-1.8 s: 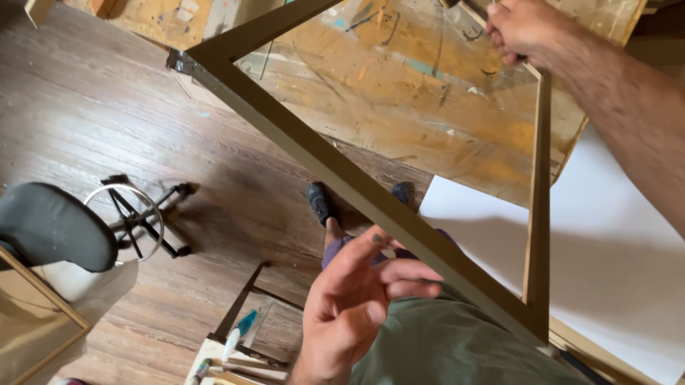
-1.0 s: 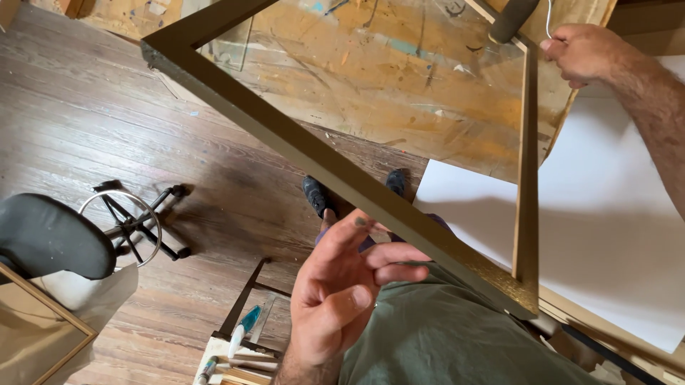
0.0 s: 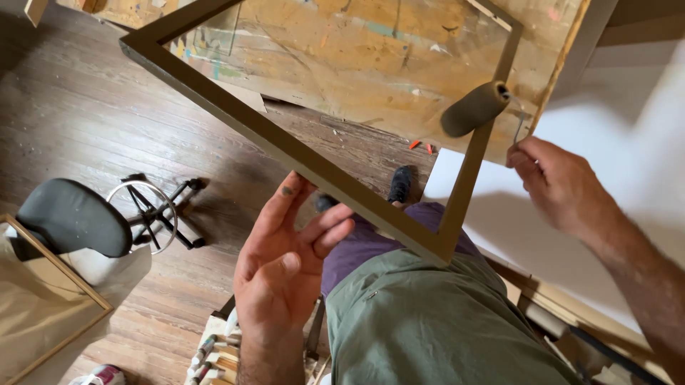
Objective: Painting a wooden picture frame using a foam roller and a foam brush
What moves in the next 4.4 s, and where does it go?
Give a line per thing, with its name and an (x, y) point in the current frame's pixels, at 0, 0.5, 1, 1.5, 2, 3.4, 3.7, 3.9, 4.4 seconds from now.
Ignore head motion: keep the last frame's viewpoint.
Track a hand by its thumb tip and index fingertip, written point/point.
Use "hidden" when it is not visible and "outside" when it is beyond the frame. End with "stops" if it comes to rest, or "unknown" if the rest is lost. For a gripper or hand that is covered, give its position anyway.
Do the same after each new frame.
olive-painted wooden picture frame: (348, 96) (355, 102) (385, 108) (424, 19) (405, 42) stops
foam paint roller with wire handle: (477, 109) (450, 213) (512, 223) (569, 134) (615, 62) outside outside stops
left hand: (295, 260)/(293, 183) (295, 281)/(302, 212) (321, 270)/(324, 232) (391, 129)/(393, 116) (308, 189)/(298, 188) (13, 114)/(18, 122) outside outside outside
right hand: (516, 161)/(511, 169) (489, 259)/(487, 257) (507, 272)/(488, 274) (552, 201)/(530, 209) (558, 144)/(535, 152) outside outside/(286, 2) (227, 6)/(228, 15) outside

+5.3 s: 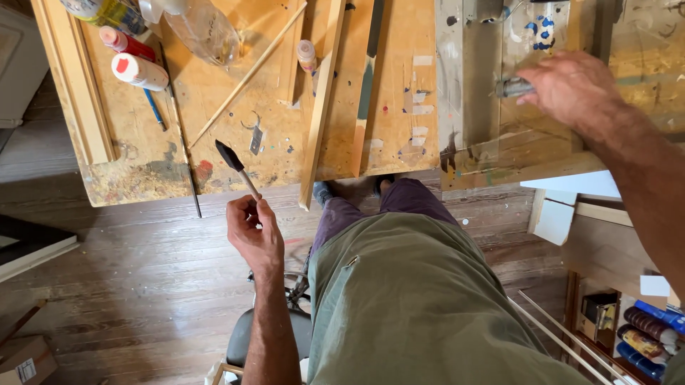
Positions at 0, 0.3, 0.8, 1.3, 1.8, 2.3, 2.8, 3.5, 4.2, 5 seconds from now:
olive-painted wooden picture frame: (642, 53) (642, 53) (642, 53) (642, 53) (642, 53) (642, 53) (642, 53) (642, 53) (642, 53) (663, 57)
black foam brush with wooden handle: (238, 169) (241, 171) (309, 142) (388, 134) (461, 124) (541, 79) (528, 77) (663, 77) (676, 76) (647, 65)
metal paint tube: (517, 87) (518, 93) (432, 97) (413, 101) (396, 109) stops
left hand: (260, 200)/(259, 202) (264, 204)/(263, 206) (316, 182)/(314, 179) (385, 175)/(377, 166) (454, 171)/(443, 158) (451, 168)/(440, 162) (462, 162)/(451, 161) (486, 200)/(475, 194) (598, 180)/(579, 178) (630, 168)/(599, 152)
right hand: (524, 109)/(522, 85) (526, 111)/(521, 84) (415, 112)/(436, 85) (394, 126)/(423, 99) (460, 148)/(451, 144) (552, 79)/(557, 72) (540, 73)/(544, 68) outside outside outside

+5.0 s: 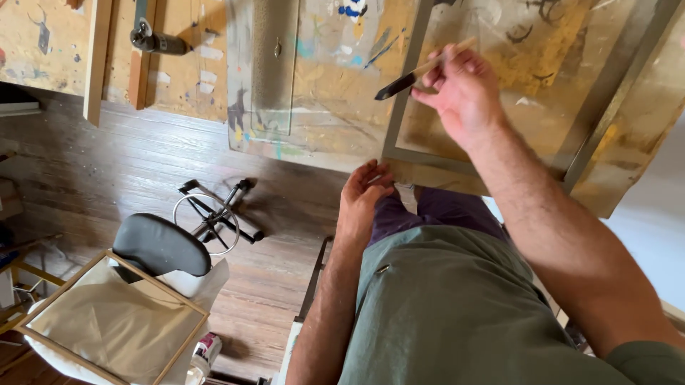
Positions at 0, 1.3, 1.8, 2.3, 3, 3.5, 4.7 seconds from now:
olive-painted wooden picture frame: (519, 75) (493, 131) (528, 152) (542, 169) (539, 171) (542, 172) (545, 167)
black foam brush with wooden handle: (420, 72) (577, 125) (511, 131) (532, 119) (525, 125) (543, 126) (531, 123)
left hand: (379, 186)/(377, 161) (480, 210)/(476, 192) (515, 204)/(507, 197) (527, 210)/(517, 208) (527, 220)/(522, 213) (539, 219)/(531, 212) (540, 220)/(535, 213)
right hand: (443, 57)/(443, 64) (597, 111)/(584, 111) (560, 115)/(548, 122) (542, 112)/(531, 113) (541, 115)/(529, 117) (538, 110)/(550, 117) (527, 113)/(535, 111)

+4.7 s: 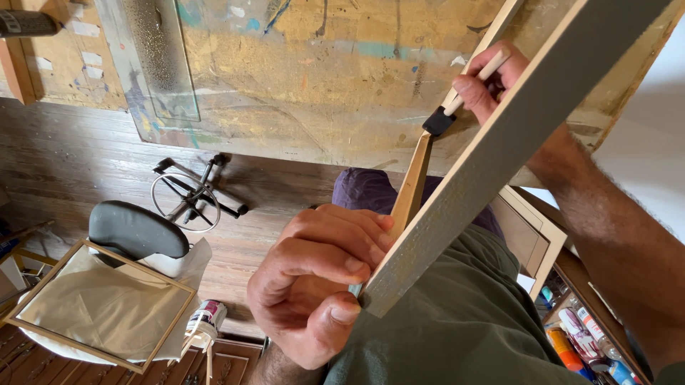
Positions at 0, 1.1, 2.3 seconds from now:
olive-painted wooden picture frame: (482, 150) (325, 161) outside
black foam brush with wooden handle: (460, 98) (186, 18) outside
left hand: (344, 300)/(360, 276) (320, 290)/(328, 248) (356, 276)/(356, 263)
right hand: (454, 86)/(466, 82) (206, 28)/(189, 14) outside

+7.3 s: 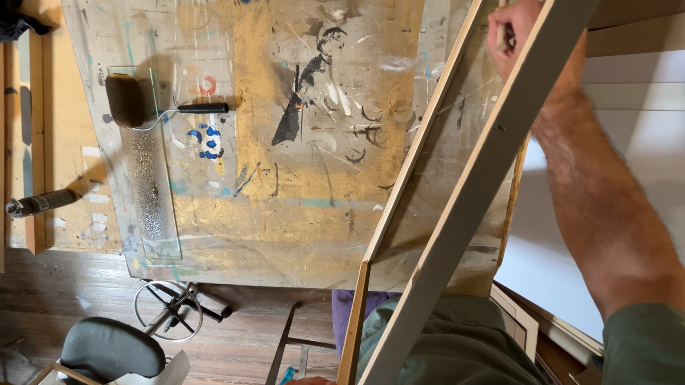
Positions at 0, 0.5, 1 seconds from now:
black foam brush with wooden handle: (505, 32) (498, 32) (527, 110)
right hand: (505, 28)/(501, 52) (483, 19)/(491, 25) (567, 129)/(573, 128)

